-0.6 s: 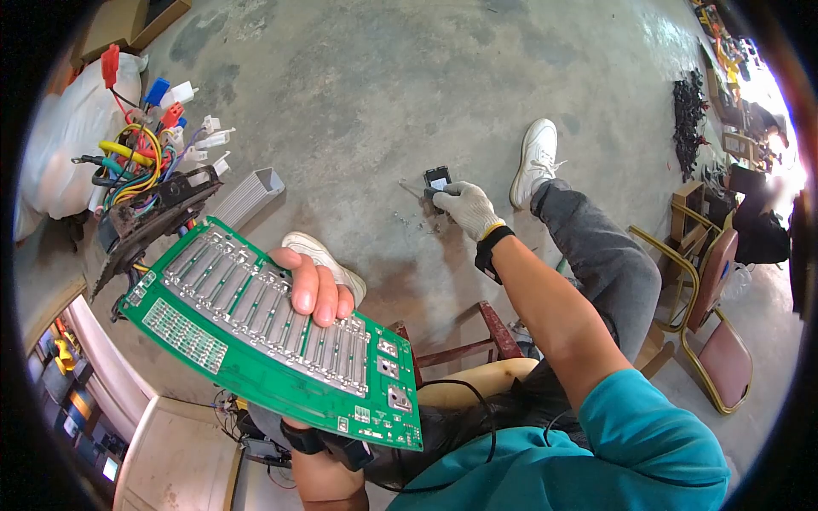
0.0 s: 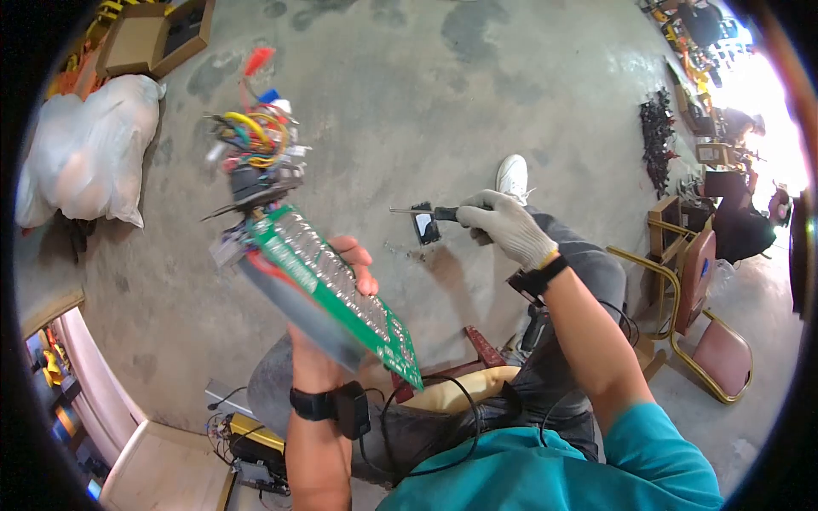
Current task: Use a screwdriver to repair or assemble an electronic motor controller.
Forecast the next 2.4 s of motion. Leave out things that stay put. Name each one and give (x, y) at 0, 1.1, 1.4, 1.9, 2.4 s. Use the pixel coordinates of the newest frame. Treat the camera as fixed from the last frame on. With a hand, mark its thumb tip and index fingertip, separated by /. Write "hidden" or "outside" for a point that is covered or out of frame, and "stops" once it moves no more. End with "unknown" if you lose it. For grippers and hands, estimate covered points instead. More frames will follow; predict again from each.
green controller circuit board with wire bundle: (317, 284) (413, 379) (429, 401) (434, 404) (441, 397)
black and red screwdriver: (444, 213) (554, 389) (561, 401) (559, 402) (559, 395)
left hand: (287, 260)/(343, 234) (383, 356)/(441, 338) (413, 385)/(459, 362) (415, 384)/(464, 367) (430, 378)/(470, 364)
right hand: (462, 211)/(462, 213) (593, 378)/(578, 382) (596, 389)/(583, 393) (592, 393)/(579, 394) (591, 385)/(577, 389)

